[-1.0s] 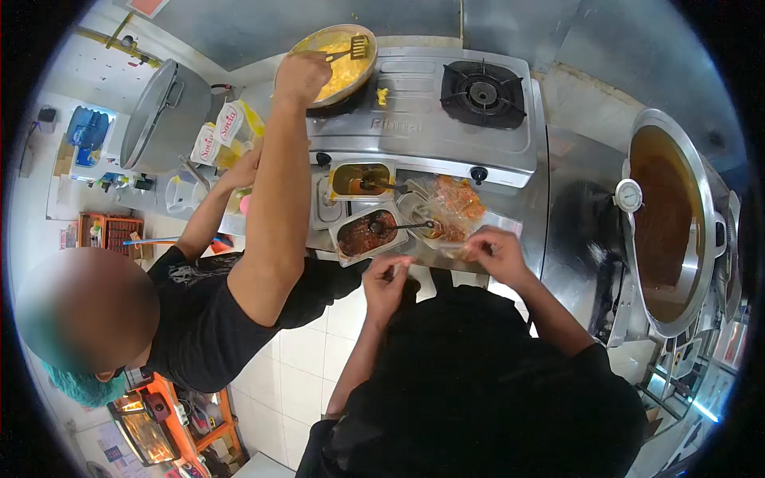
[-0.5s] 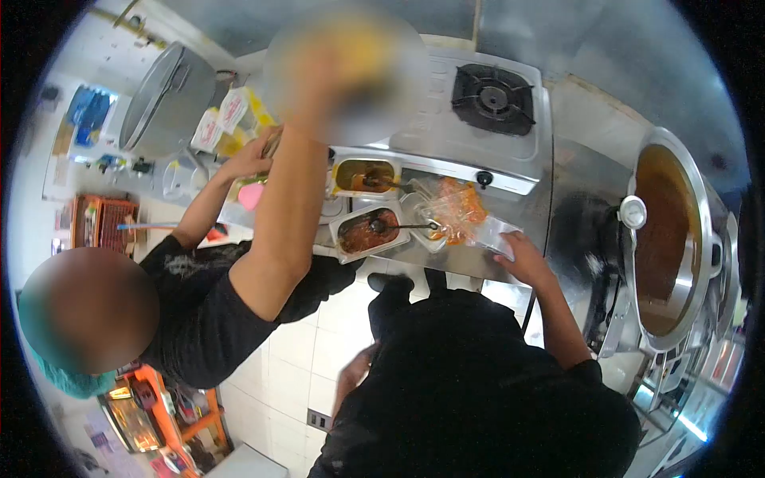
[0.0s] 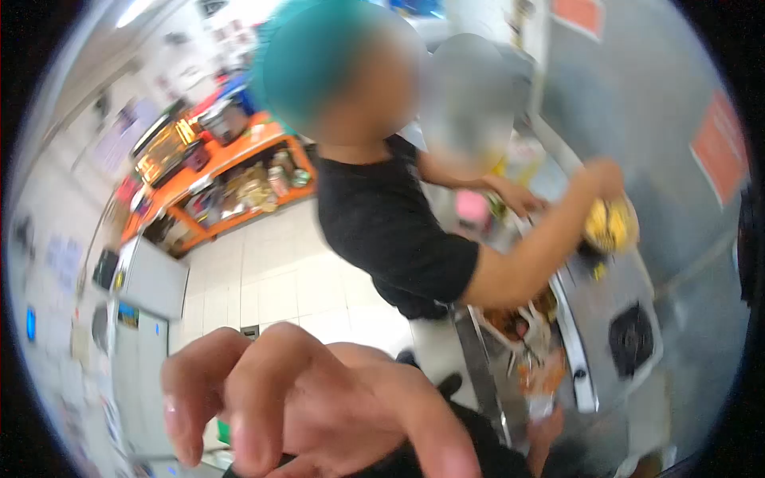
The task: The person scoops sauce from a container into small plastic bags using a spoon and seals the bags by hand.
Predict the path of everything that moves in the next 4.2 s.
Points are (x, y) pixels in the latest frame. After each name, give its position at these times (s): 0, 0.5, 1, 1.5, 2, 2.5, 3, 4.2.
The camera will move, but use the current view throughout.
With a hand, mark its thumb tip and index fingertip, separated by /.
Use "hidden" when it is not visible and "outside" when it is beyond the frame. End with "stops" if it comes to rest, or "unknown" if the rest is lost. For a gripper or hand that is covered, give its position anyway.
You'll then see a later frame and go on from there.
pack of small clear plastic bags: (540, 405) (528, 417) (510, 433) (487, 451) (478, 472) (557, 456) (561, 449) (547, 431)
left hand: outside/(195, 456) outside/(92, 442) (270, 371)/(277, 354) (326, 395)/(329, 398) (484, 462)/(510, 453) (566, 432)/(575, 428) (564, 432)/(574, 431) (555, 417)/(562, 409)
right hand: (533, 414)/(558, 402) (526, 417)/(553, 405) (517, 424)/(542, 421) (507, 452)/(494, 438) (488, 466)/(486, 443) (554, 455)/(546, 435) (562, 443)/(549, 429) (548, 423)/(541, 412)

